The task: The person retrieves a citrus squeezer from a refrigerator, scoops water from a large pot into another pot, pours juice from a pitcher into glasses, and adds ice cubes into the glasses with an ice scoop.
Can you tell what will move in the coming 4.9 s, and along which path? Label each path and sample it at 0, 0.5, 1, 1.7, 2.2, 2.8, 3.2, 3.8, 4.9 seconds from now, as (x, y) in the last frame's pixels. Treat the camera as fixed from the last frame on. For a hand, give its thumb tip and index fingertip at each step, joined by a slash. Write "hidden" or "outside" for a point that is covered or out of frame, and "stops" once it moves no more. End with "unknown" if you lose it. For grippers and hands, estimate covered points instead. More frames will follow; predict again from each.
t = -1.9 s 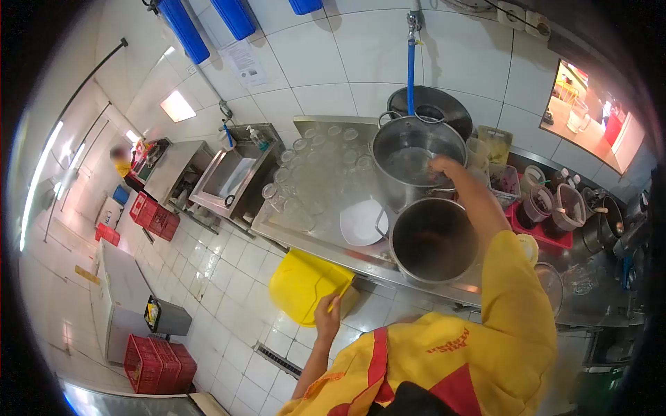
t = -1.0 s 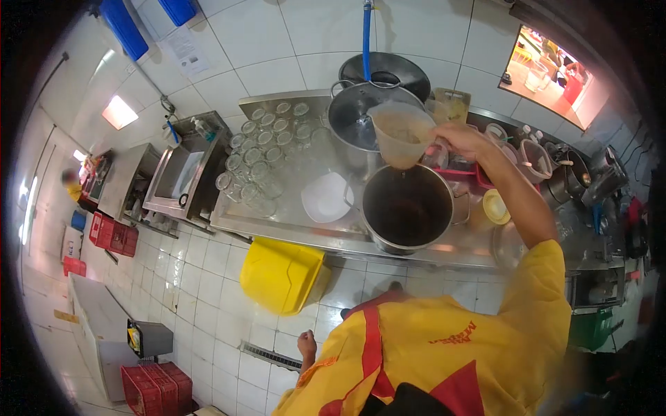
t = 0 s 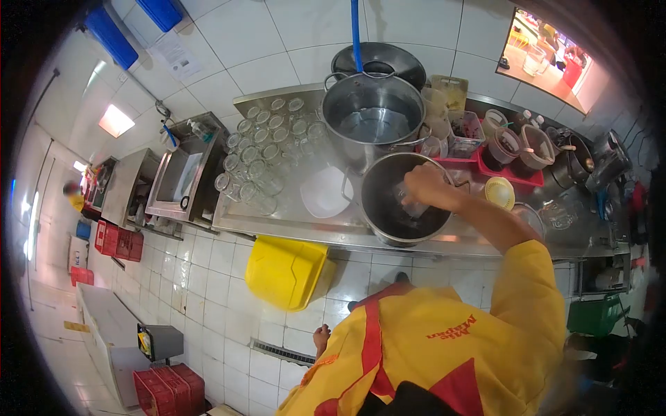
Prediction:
large translucent measuring jug: (414, 198) (422, 177) (389, 102) (366, 120) (371, 102) (407, 192) (419, 203) (425, 171) (364, 127)
right hand: (408, 205)/(416, 189) (418, 167)/(430, 158) (388, 114)/(393, 114) (381, 124)/(380, 127) (399, 99)/(393, 106) (426, 182)/(434, 190) (405, 196)/(417, 191) (404, 155)/(423, 148) (378, 130)/(380, 130)

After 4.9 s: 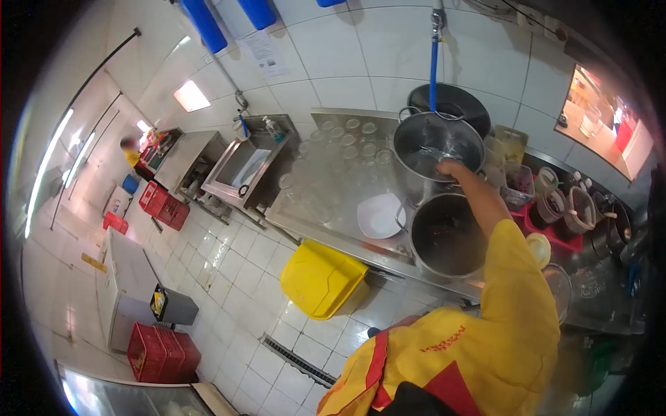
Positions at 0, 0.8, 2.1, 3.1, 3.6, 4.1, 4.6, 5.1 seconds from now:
large translucent measuring jug: (428, 163) (458, 166) (494, 213) (443, 158) (436, 163) (428, 158) (468, 157) (497, 211)
right hand: (440, 168)/(441, 169) (486, 162)/(484, 171) (491, 208)/(502, 196) (443, 158)/(444, 155) (435, 172)/(436, 171) (446, 155)/(446, 160) (494, 143)/(486, 141) (508, 192)/(505, 184)

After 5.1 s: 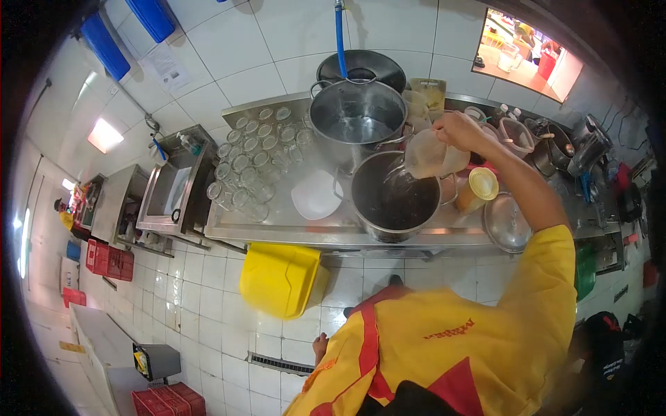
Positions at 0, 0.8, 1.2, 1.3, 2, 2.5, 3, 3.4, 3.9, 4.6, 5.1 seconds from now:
large translucent measuring jug: (434, 155) (425, 150) (385, 165) (340, 216) hidden hidden hidden hidden hidden hidden hidden
round steel pot lid: (507, 223) (507, 223) (507, 223) (507, 223) (507, 223) (507, 223) (507, 223) (511, 224) (531, 250) (425, 215) (399, 195)
left hand: (325, 333)/(325, 337) (327, 336)/(329, 339) (326, 342)/(331, 345) (327, 345)/(332, 350) (360, 415)/outside (328, 361)/(333, 362) (311, 230)/(317, 229) (318, 202)/(313, 195) (346, 178)/(335, 174) (343, 172)/(344, 164) (350, 179)/(338, 162)
right hand: (441, 134)/(436, 127) (428, 142)/(427, 137) (411, 140)/(404, 139) (371, 202)/(360, 199) (353, 267)/(350, 266) (357, 289)/(360, 289) (454, 266)/(451, 265) (511, 247)/(509, 246) (531, 283)/(527, 280) (474, 242)/(467, 247) (437, 220)/(431, 229)

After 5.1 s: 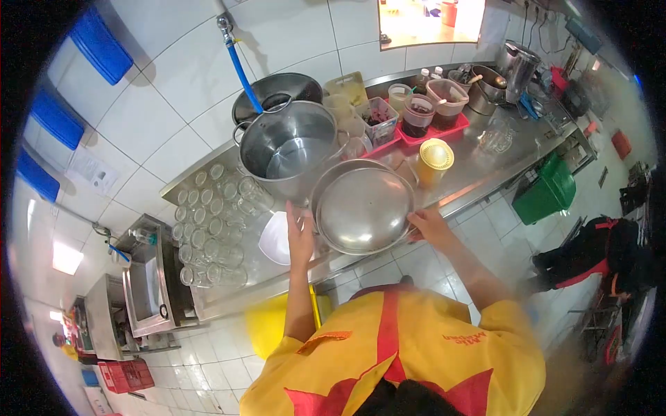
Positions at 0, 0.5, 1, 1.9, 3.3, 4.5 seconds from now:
small plastic pitcher of orange juice: (432, 167) (432, 167) (432, 167) (432, 167) (430, 153) (426, 157)
left hand: (309, 215)/(289, 202) (312, 218)/(290, 201) (292, 231)/(284, 221) (388, 279)/(392, 278) (448, 158)/(448, 160) (444, 162)/(440, 163)
right hand: (410, 214)/(408, 225) (398, 216)/(405, 231) (413, 214)/(414, 229) (460, 253)/(466, 245) (476, 78)/(477, 79) (472, 67)/(469, 66)

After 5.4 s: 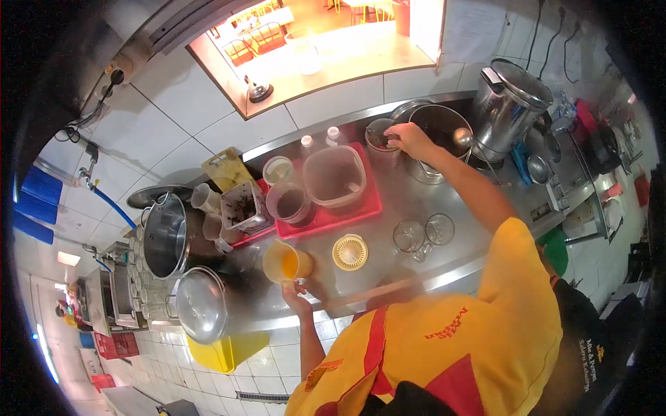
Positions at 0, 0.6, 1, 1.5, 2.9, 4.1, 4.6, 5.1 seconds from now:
small plastic pitcher of orange juice: (286, 263) (287, 263) (286, 261) (290, 264) (392, 255) (362, 252) (372, 247) (398, 252)
small metal ladle: hidden hidden hidden hidden (410, 244) (430, 244) (437, 245) (410, 258)
left hand: (284, 288)/(294, 282) (285, 288)/(295, 282) (284, 289)/(289, 284) (275, 293)/(282, 290) (368, 246)/(359, 251) (341, 249)/(341, 252) (352, 243)/(348, 251) (374, 245)/(363, 252)
right hand: (390, 140)/(391, 134) (400, 145)/(398, 141) (391, 159)/(387, 153) (402, 146)/(397, 140) (420, 240)/(415, 239) (449, 249)/(443, 242) (466, 263)/(460, 255) (425, 264)/(419, 259)

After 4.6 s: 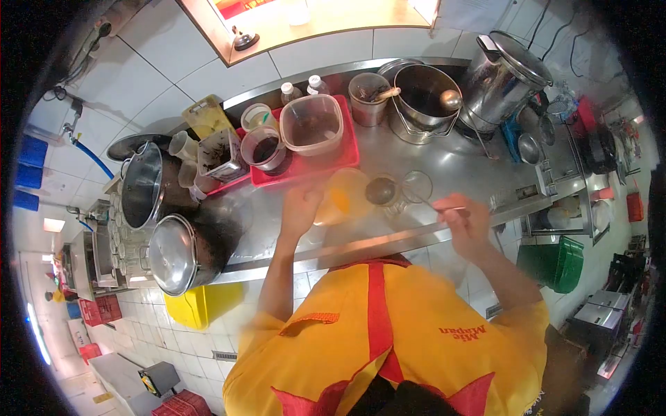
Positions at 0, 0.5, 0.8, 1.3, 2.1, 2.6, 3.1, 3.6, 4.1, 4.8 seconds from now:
small plastic pitcher of orange juice: (342, 197) (368, 203) (364, 203) (336, 203) (362, 201) (359, 201) (357, 198) (341, 193) (329, 191) (392, 175)
small metal ladle: (408, 194) (379, 208) (382, 202) (401, 184) (386, 212) (374, 196) (367, 202) (388, 177) (395, 202) (397, 184)
left hand: (320, 187)/(315, 197) (341, 191)/(331, 197) (340, 192)/(333, 197) (313, 194)/(308, 205) (331, 188)/(324, 193) (336, 190)/(322, 198) (336, 188)/(324, 198) (322, 186)/(317, 189) (306, 184)/(306, 196) (373, 156)/(358, 155)
right hand: (439, 218)/(433, 208) (394, 214)/(388, 209) (407, 174)/(401, 180) (427, 181)/(420, 180) (412, 243)/(401, 235) (401, 181)/(394, 185) (375, 199)/(371, 196) (429, 141)/(417, 150) (416, 231)/(414, 222) (415, 214)/(409, 203)

